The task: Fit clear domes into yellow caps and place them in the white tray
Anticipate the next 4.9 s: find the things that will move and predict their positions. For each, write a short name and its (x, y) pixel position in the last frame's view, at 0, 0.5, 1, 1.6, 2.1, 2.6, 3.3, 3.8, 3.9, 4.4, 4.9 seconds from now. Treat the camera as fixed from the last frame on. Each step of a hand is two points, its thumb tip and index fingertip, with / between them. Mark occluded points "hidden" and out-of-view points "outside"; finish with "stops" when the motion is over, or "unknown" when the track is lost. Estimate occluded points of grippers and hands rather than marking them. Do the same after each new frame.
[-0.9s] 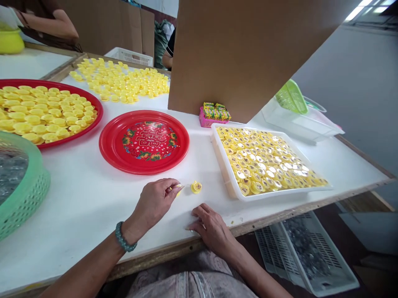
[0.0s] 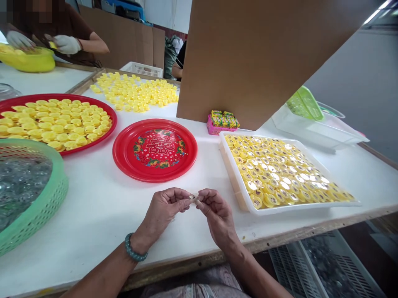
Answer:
yellow cap: hidden hidden (185, 195) (185, 195) (188, 203) (190, 212) (196, 214) (197, 212) (196, 213) (195, 212) (195, 208)
clear printed dome: (195, 199) (190, 195) (189, 202) (187, 209) (196, 208) (198, 209) (206, 220) (201, 214) (200, 214) (198, 212) (202, 208)
left hand: (194, 200)/(192, 198) (189, 195)/(189, 197) (190, 200)/(191, 202) (189, 207)/(185, 214) (184, 198)/(187, 201) (176, 208)/(195, 198) (188, 215)/(199, 208) (189, 213)/(197, 211) (189, 212)/(197, 211) (190, 211)/(194, 201) (188, 209)/(192, 201)
right hand: (199, 203)/(201, 195) (195, 199)/(197, 191) (191, 207)/(189, 196) (189, 217)/(183, 206) (192, 213)/(192, 204) (197, 214)/(196, 202) (205, 225)/(204, 217) (200, 218)/(197, 208) (201, 220)/(197, 211) (197, 216)/(195, 212) (202, 215)/(198, 203)

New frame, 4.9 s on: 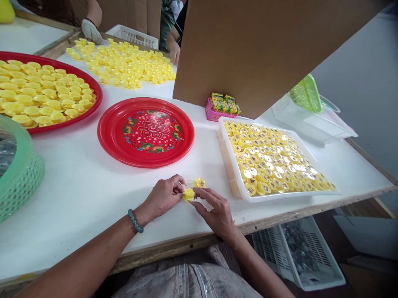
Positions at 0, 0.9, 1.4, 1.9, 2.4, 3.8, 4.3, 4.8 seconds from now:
yellow cap: (188, 195) (186, 194) (185, 195) (184, 195) (183, 197) (200, 182) hidden hidden
clear printed dome: (196, 195) (206, 198) (197, 195) (189, 194) hidden (201, 181) hidden hidden
left hand: (181, 195)/(186, 187) (180, 194)/(185, 187) (180, 195)/(186, 187) (176, 194)/(185, 186) (180, 193)/(184, 184) (175, 177)/(175, 176) (187, 186)/(185, 187) (186, 179)/(183, 180)
right hand: (195, 201)/(192, 190) (202, 205)/(203, 192) (199, 199)/(192, 189) (190, 199)/(184, 190) (189, 198)/(180, 195) (175, 200)/(170, 198) (188, 187)/(190, 180) (182, 189)/(184, 177)

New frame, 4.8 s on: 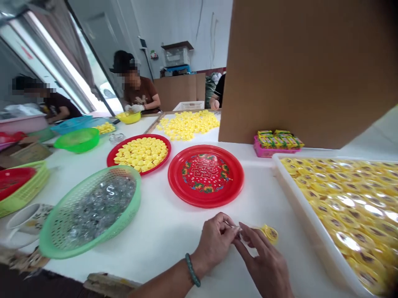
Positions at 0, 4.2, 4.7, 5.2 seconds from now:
red round tray of yellow caps: (139, 154) hidden hidden (205, 175)

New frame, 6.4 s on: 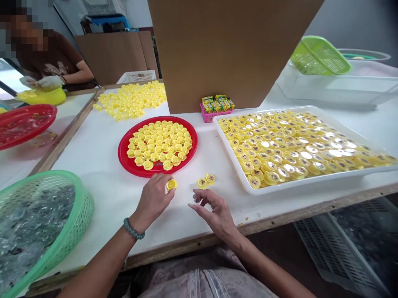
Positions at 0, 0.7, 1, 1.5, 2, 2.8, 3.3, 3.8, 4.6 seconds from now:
yellow cap: (171, 185) (174, 198) (175, 197) (175, 196) (175, 195) (175, 195) (175, 195) (176, 197) (174, 198)
clear printed dome: (196, 198) (189, 198) (182, 200) (179, 195) (183, 197) (178, 203) (180, 199) (179, 199) (178, 192)
left hand: (172, 186)/(174, 180) (175, 198)/(178, 190) (180, 198)/(182, 201) (179, 195)/(181, 191) (179, 199)/(180, 196) (176, 199)/(174, 197) (178, 201)/(177, 198) (179, 203)/(180, 204) (172, 193)/(176, 192)
right hand: (193, 205)/(193, 192) (193, 201)/(184, 192) (189, 203)/(179, 191) (184, 201)/(179, 189) (187, 201)/(181, 189) (180, 202)/(181, 200) (184, 201)/(183, 201) (184, 197)/(176, 199) (179, 197)/(175, 190)

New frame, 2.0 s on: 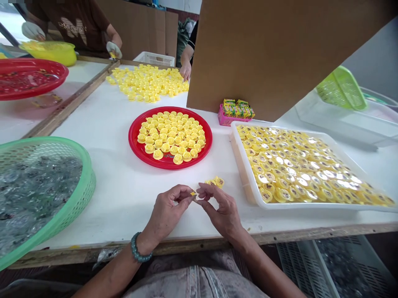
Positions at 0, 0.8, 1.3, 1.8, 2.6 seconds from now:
clear printed dome: (198, 196) (194, 201) (197, 198) (193, 197) (192, 189)
left hand: (194, 197)/(194, 194) (193, 197)/(190, 194) (194, 199)/(193, 196) (192, 201)/(193, 202) (186, 190)/(189, 189)
right hand: (200, 200)/(198, 187) (197, 201)/(197, 199) (201, 201)/(201, 200) (200, 196)/(191, 196) (192, 195)/(189, 187)

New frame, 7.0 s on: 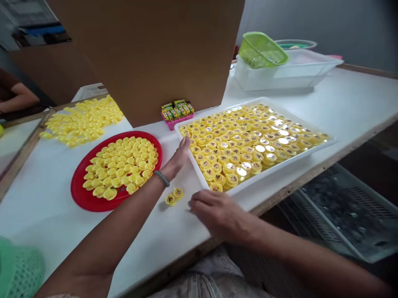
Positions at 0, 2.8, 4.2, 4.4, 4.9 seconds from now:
right hand: (198, 203)/(192, 201) (310, 119)/(318, 115) (310, 113)/(306, 111) (261, 120)/(255, 117) (185, 198)/(178, 194)

